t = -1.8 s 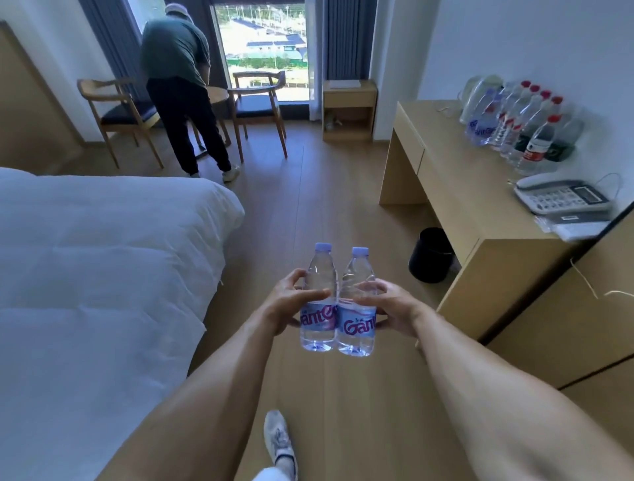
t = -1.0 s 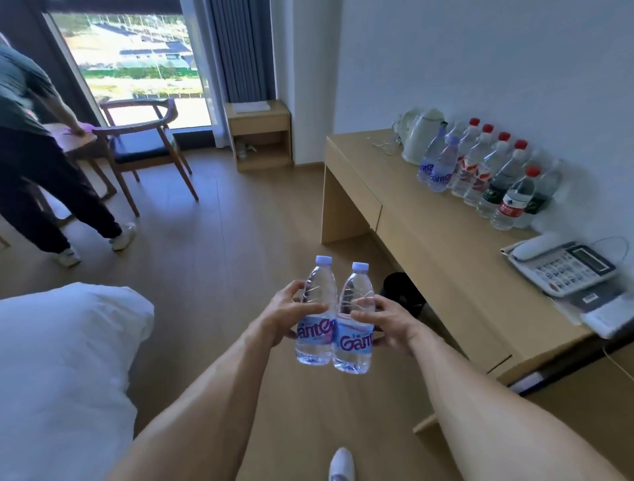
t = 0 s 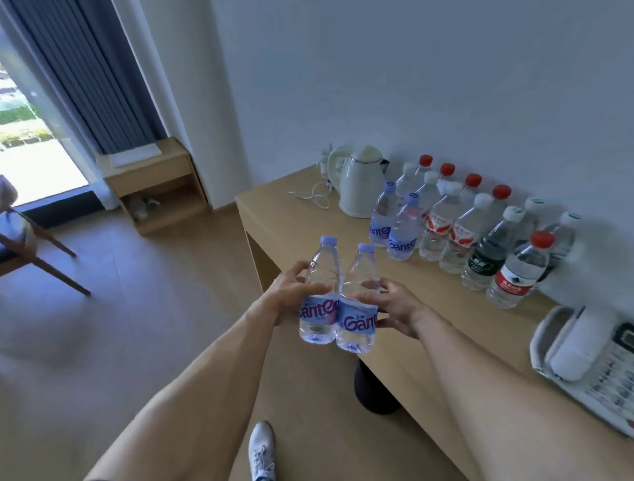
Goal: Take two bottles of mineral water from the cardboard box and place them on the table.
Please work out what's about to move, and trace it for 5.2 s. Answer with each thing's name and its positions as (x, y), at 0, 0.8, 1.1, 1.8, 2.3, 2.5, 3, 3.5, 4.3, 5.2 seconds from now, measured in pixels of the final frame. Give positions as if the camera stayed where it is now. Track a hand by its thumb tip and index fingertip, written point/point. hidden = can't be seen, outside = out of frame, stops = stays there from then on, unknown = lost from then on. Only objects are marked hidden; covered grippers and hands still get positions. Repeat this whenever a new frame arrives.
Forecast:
Ganten water bottle with blue cap: (321, 293) (412, 265) (419, 263) (415, 267) (413, 263) (417, 260) (431, 242) stops
Ganten water bottle with blue cap: (360, 300) (437, 281) (446, 279) (441, 275) (440, 273) (440, 272) (441, 272) (440, 272) (450, 259) (453, 250)
left hand: (330, 289)/(322, 271) (406, 264)/(415, 242) (409, 268)/(421, 240) (408, 266)/(425, 242) (422, 239)/(434, 229) (427, 235)/(438, 224) (441, 218)/(453, 208) (442, 220)/(452, 206) (428, 203)/(447, 210) (425, 205)/(449, 210)
right hand: (354, 296)/(359, 287) (423, 287)/(442, 270) (432, 289)/(459, 266) (435, 280)/(454, 253) (439, 270)/(457, 253) (439, 271)/(457, 254) (442, 272)/(459, 257) (440, 269)/(458, 255) (463, 252)/(471, 243) (466, 235)/(476, 231)

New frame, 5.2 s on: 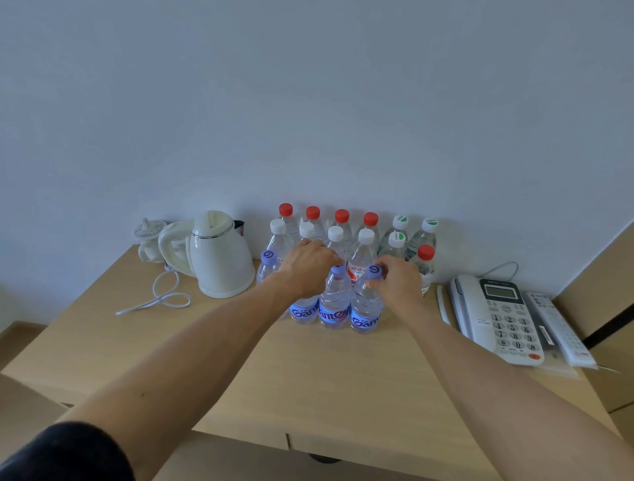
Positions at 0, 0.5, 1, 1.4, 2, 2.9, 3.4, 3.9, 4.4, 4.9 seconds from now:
left hand: (318, 268)/(341, 261) (316, 267)/(342, 259) (316, 266)/(339, 258) (336, 252)/(335, 231) (429, 221)/(413, 193) outside unknown
right hand: (370, 279)/(375, 271) (372, 276)/(377, 272) (381, 277)/(380, 264) (395, 253)/(399, 240) (493, 237)/(504, 226) outside unknown

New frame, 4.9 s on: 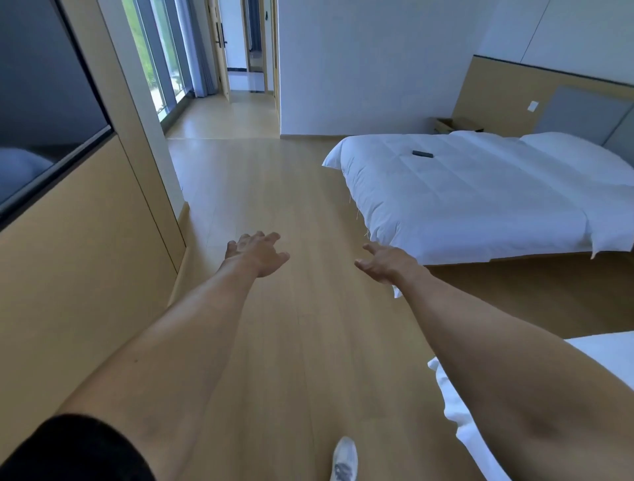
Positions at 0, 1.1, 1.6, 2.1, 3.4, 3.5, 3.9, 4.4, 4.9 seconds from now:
left hand: (287, 251)/(277, 234) (297, 146)/(292, 141) (286, 123)/(283, 119) (286, 107)/(283, 102) (291, 88)/(290, 85) (290, 87)/(290, 85) (293, 83)/(292, 80) (304, 78)/(303, 76) (320, 73)/(322, 72)
right hand: (356, 258)/(365, 243) (309, 149)/(314, 143) (296, 123)/(301, 120) (294, 106)/(297, 102) (295, 89)/(299, 87) (295, 88)/(299, 86) (297, 85)/(302, 84) (307, 81)/(311, 80) (322, 76)/(327, 76)

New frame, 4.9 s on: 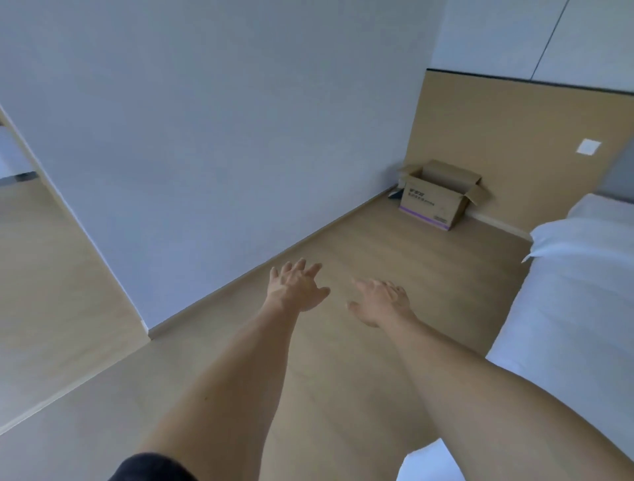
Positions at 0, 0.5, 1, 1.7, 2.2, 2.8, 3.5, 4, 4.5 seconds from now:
left hand: (328, 287)/(318, 260) (349, 229)/(346, 212) (372, 185)/(369, 175) (400, 154)/(404, 148) (412, 147)/(416, 144) (433, 132)/(435, 129) (446, 126)/(447, 125) (450, 135)/(451, 134) (446, 150)/(445, 151)
right hand: (348, 301)/(355, 280) (360, 239)/(370, 230) (381, 194)/(389, 189) (413, 157)/(423, 156) (422, 150)/(432, 150) (443, 135)/(449, 136) (456, 127)/(463, 129) (460, 136)/(466, 139) (455, 153)/(459, 156)

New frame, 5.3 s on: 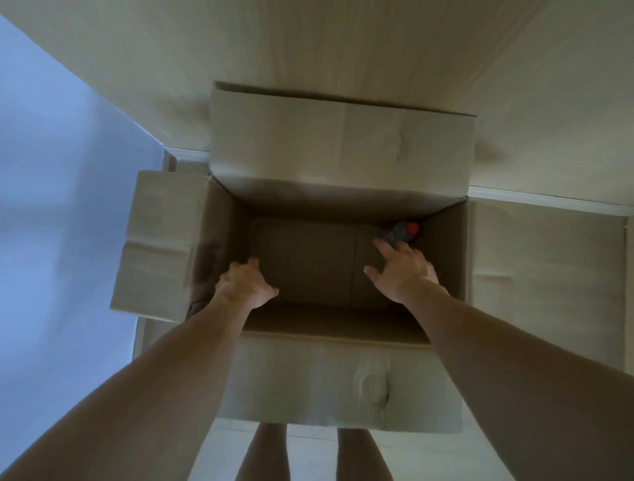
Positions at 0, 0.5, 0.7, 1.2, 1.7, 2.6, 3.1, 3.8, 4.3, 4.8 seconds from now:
tall white-capped water bottle with red and white label: hidden hidden hidden hidden (307, 258) (314, 253) (312, 249) (295, 252) (328, 212) hidden
small red-capped water bottle with red label: (401, 234) (401, 234) (406, 229) (401, 233) (380, 241) (345, 254) (348, 254) (355, 261) (407, 234) (555, 193)
left hand: (277, 290)/(251, 261) (250, 286)/(244, 277) (248, 282)/(254, 281) (295, 268)/(300, 258) (313, 262)/(307, 240) (318, 267)/(305, 240) (313, 270)/(305, 236) (317, 249)/(306, 233) (386, 252)/(342, 183) unknown
right hand: (364, 264)/(376, 235) (374, 244)/(381, 221) (382, 244)/(385, 224) (393, 243)/(397, 229) (389, 241)/(382, 228) (338, 266)/(342, 240) (339, 265)/(344, 242) (357, 266)/(355, 241) (449, 181)/(435, 171) unknown

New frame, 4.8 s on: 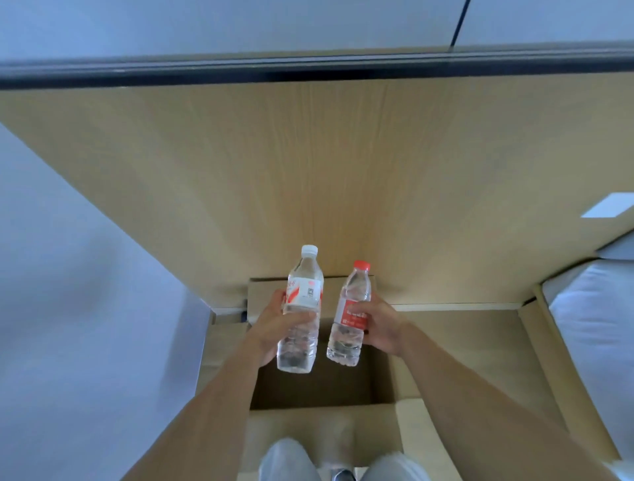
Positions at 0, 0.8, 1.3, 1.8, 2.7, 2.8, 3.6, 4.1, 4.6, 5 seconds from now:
tall white-capped water bottle with red and white label: (301, 311) (344, 321) (489, 443) outside hidden hidden hidden hidden hidden hidden
small red-capped water bottle with red label: (351, 314) (392, 362) outside outside hidden hidden hidden hidden hidden hidden
left hand: (319, 318)/(304, 294) (357, 343)/(354, 311) outside/(512, 439) outside unknown
right hand: (342, 313)/(345, 293) (385, 363)/(394, 348) outside outside unknown

